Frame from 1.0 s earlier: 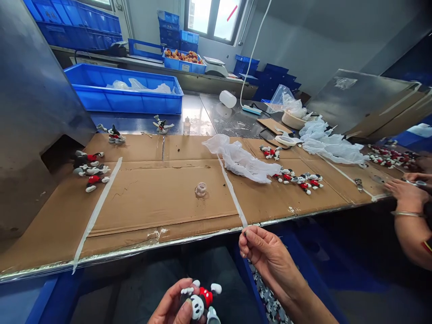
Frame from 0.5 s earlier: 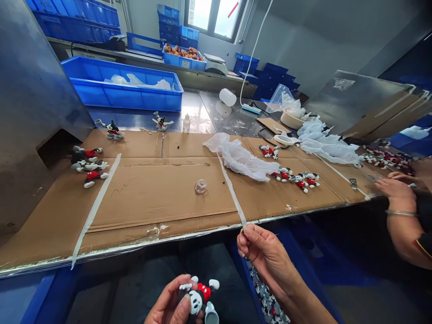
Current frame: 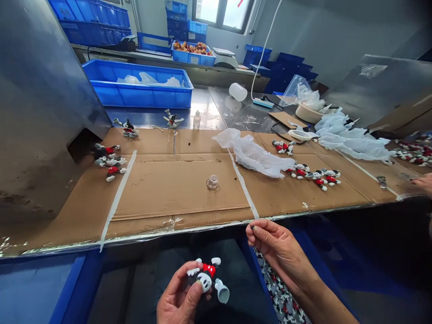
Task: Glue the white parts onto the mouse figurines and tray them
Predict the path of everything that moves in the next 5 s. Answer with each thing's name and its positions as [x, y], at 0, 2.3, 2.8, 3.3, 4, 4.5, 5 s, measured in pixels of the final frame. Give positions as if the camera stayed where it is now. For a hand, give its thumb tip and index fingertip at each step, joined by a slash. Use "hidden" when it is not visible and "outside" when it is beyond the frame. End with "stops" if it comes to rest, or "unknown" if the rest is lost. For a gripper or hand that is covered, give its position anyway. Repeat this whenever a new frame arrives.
mouse figurine with red shorts and white horn: hidden hidden hidden [181, 280] [193, 280] [192, 297] [194, 293]
tiny dark figurine part: [251, 227] [210, 178] [211, 180] [220, 182] [203, 261] [202, 281] [203, 273]
right hand: [253, 228]/[250, 225] [211, 173]/[213, 180] [211, 175]/[214, 182] [223, 178]/[222, 182] [209, 259]/[205, 270] [206, 272]/[202, 288] [206, 265]/[205, 277]

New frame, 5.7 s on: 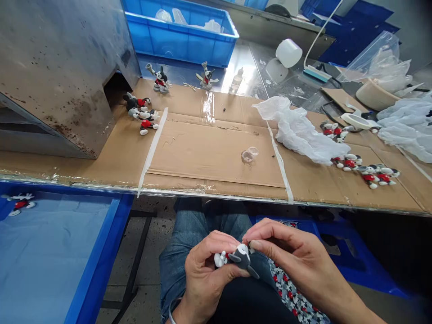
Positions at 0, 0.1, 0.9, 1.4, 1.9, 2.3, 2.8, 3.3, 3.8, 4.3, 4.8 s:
mouse figurine with red shorts and white horn: [238, 257] [240, 256] [239, 256] [241, 252] [243, 262] [243, 265] [242, 267] [243, 268] [246, 270] [243, 265] [248, 274]
tiny dark figurine part: [248, 244] [251, 239] [260, 152] [279, 156] [253, 249] [253, 253] [251, 253] [250, 255] [252, 258] [251, 251] [253, 260]
left hand: [254, 271]/[242, 253] [254, 272]/[243, 254] [249, 277]/[239, 253] [249, 270]/[242, 250] [257, 278]/[247, 257] [256, 281]/[248, 261] [255, 282]/[248, 262] [256, 285]/[249, 263] [256, 285]/[252, 265] [254, 278]/[247, 262] [261, 289]/[257, 273]
right hand: [251, 238]/[249, 249] [254, 230]/[252, 239] [265, 149]/[261, 151] [286, 157]/[281, 159] [257, 243]/[255, 255] [259, 248]/[255, 260] [256, 250]/[254, 262] [257, 251]/[254, 265] [252, 253]/[255, 269] [253, 246]/[247, 254] [255, 255]/[253, 270]

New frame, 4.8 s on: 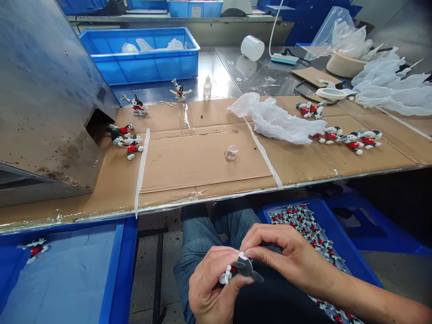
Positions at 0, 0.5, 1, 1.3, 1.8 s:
left hand: [254, 278]/[246, 264] [244, 268]/[230, 252] [257, 279]/[246, 263] [249, 272]/[245, 264] [246, 274]/[234, 260]
right hand: [243, 248]/[246, 262] [247, 235]/[242, 249] [247, 245]/[249, 257] [245, 246]/[252, 259] [243, 241]/[240, 252]

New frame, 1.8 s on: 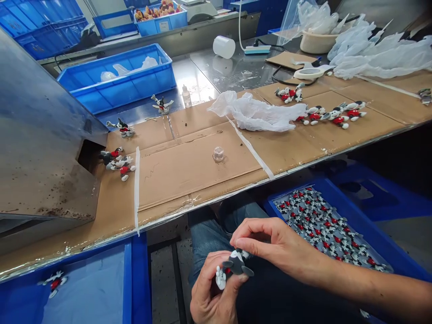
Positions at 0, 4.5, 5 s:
mouse figurine with red shorts and white horn: hidden [350, 101] [393, 78]
right hand: [234, 240]/[235, 251] [351, 92]/[360, 85] [400, 75]/[379, 76]

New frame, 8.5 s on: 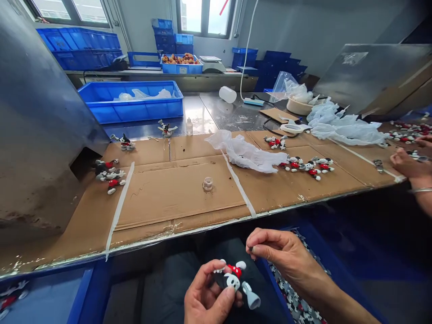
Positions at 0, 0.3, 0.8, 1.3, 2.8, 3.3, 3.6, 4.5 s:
mouse figurine with red shorts and white horn: hidden [241, 297] [236, 298] [233, 291] [214, 267] [214, 272] [210, 274] [200, 277]
tiny dark figurine part: [250, 250] [240, 274] [234, 281] [232, 274] [226, 256] [217, 185] [207, 178] [208, 178]
right hand: [248, 246]/[249, 249] [241, 267]/[240, 273] [234, 277]/[235, 284] [231, 268]/[233, 277] [227, 251]/[226, 263] [220, 184]/[220, 189] [209, 175]/[210, 180] [208, 173]/[210, 180]

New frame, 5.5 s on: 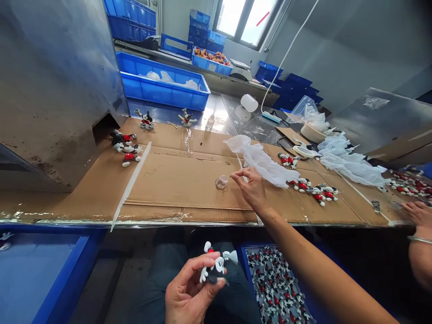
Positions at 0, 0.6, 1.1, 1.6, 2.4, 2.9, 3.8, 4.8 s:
mouse figurine with red shorts and white horn: [215, 265] [211, 261] [213, 270] [215, 278] [214, 277] [213, 280] [218, 285] hidden
tiny dark figurine part: [230, 176] [231, 173] [221, 259] [221, 265] [219, 265] [219, 272] hidden hidden
left hand: [224, 277]/[215, 266] [221, 270]/[210, 258] [224, 276]/[213, 265] [226, 284]/[216, 269] [226, 284]/[217, 269] [225, 285]/[215, 271] [233, 300]/[223, 285] unknown
right hand: [232, 172]/[232, 178] [234, 171]/[233, 177] [226, 256]/[224, 267] [225, 261]/[224, 275] [223, 263]/[222, 277] [222, 265]/[221, 280] [234, 278]/[229, 283] [243, 317]/[240, 296]

